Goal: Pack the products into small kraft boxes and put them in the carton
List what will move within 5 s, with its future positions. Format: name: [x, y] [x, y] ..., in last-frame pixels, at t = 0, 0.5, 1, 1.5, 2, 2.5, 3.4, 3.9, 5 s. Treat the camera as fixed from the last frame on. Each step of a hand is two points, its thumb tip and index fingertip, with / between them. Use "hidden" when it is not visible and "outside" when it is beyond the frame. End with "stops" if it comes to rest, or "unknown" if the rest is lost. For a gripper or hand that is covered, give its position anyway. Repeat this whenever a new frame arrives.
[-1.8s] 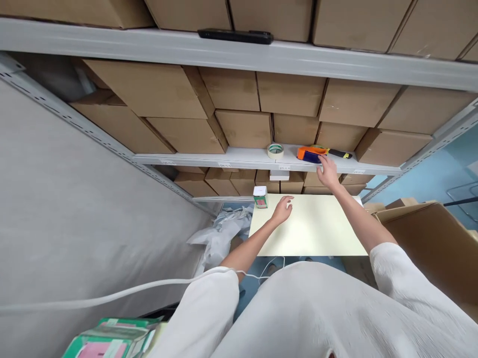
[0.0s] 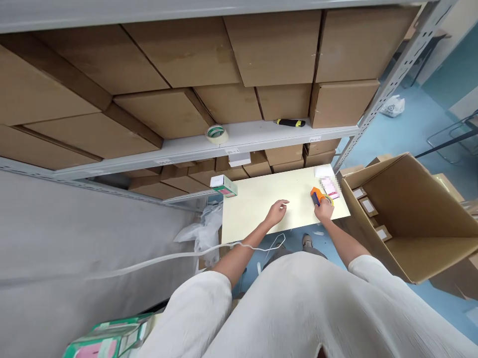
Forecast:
left hand: [284, 206]/[289, 203] [285, 207]/[289, 204] [276, 207]/[281, 204] [258, 221]/[262, 214] [254, 280]/[253, 271] outside outside unknown
right hand: [317, 204]/[319, 201] [316, 205]/[317, 202] [303, 199]/[303, 197] [278, 200]/[277, 202] [257, 250]/[258, 251] outside outside outside unknown

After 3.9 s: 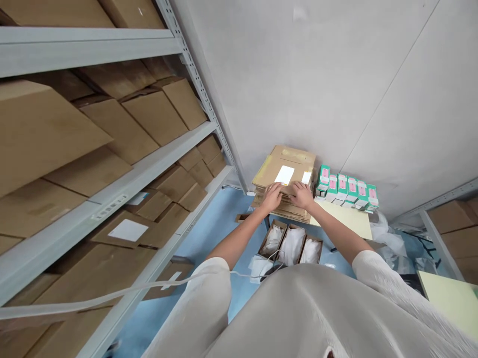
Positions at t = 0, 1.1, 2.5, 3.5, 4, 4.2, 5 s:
small kraft box with white labels: [285, 169] [290, 170] outside outside outside outside outside
left hand: [280, 195]/[285, 187] [279, 185]/[290, 179] outside outside [470, 356]/outside [462, 349]/outside [461, 339]/[474, 344]
right hand: [290, 195]/[289, 187] [295, 189]/[290, 178] outside outside outside outside outside

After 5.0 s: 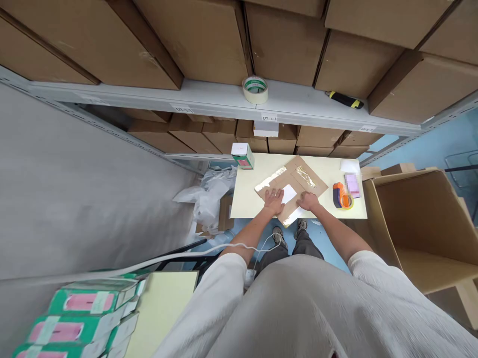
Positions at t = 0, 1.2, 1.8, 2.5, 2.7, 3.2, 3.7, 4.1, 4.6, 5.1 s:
small kraft box with white labels: [291, 189] [293, 189] [292, 190] [292, 189] [292, 189] [293, 182] [295, 177] [298, 182] stops
left hand: [283, 203]/[284, 191] [286, 207]/[286, 194] [280, 197]/[281, 186] [270, 190]/[267, 178] [268, 189]/[263, 176] [266, 183]/[260, 172] [266, 177]/[262, 168] [274, 185]/[272, 170] [275, 181]/[274, 173] [276, 184]/[279, 183]
right hand: [297, 200]/[301, 197] [297, 196]/[305, 185] [302, 198]/[306, 189] [307, 193]/[315, 179] [308, 192]/[318, 177] [317, 179]/[330, 171] [329, 174]/[331, 167] [320, 177]/[321, 167] [320, 181]/[326, 168] [321, 181]/[328, 159]

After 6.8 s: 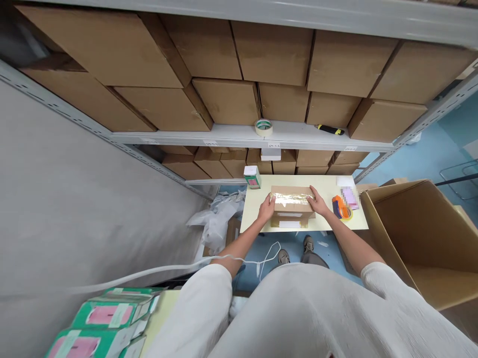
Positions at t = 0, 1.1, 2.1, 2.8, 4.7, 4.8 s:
orange and blue tape dispenser: [341, 208] [339, 204] [313, 187] [304, 187] [300, 192] [298, 192]
left hand: [275, 196]/[272, 192] [293, 208]/[294, 198] [293, 207]/[294, 197] [292, 207]/[293, 197] [269, 192]/[262, 185] [269, 193]/[263, 187]
right hand: [306, 196]/[309, 185] [336, 210]/[338, 211] [325, 188]/[320, 184] [307, 195]/[310, 186] [309, 197]/[309, 190] [308, 197]/[308, 190]

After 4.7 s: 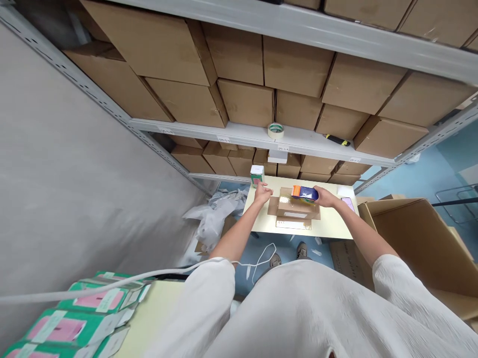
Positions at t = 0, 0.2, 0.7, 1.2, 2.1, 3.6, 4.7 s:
orange and blue tape dispenser: [305, 194] [304, 194] [300, 193] [300, 192] [303, 195] [330, 203] [339, 210]
right hand: [311, 201]/[312, 194] [310, 201]/[311, 194] [310, 200]/[307, 193] [309, 200]/[307, 192] [312, 201]/[311, 194] [341, 208]/[336, 202] [337, 208]/[340, 212]

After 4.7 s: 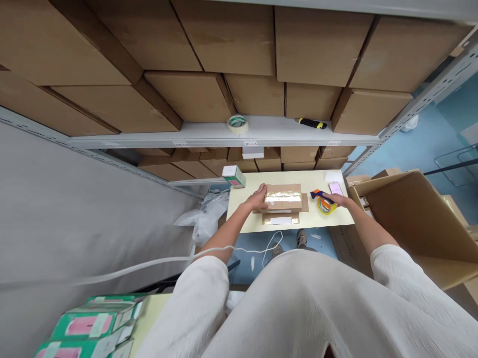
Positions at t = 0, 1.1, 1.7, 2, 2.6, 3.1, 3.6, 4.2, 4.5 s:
small kraft box with white labels: [283, 202] [282, 204] [281, 204] [281, 199] [281, 199] [280, 192] [279, 194] [279, 196] [280, 191]
left hand: [269, 209]/[267, 184] [271, 209]/[272, 193] [273, 201]/[268, 190] [266, 197]/[260, 181] [266, 207]/[258, 196] [265, 202]/[253, 183] [258, 198]/[249, 187] [263, 211]/[264, 194] [267, 207]/[265, 192]
right hand: [322, 199]/[326, 201] [296, 198]/[297, 193] [295, 200]/[298, 190] [299, 194]/[303, 179] [298, 203]/[303, 196] [300, 191]/[306, 183] [306, 193]/[307, 186] [294, 207]/[297, 190] [295, 205]/[296, 187]

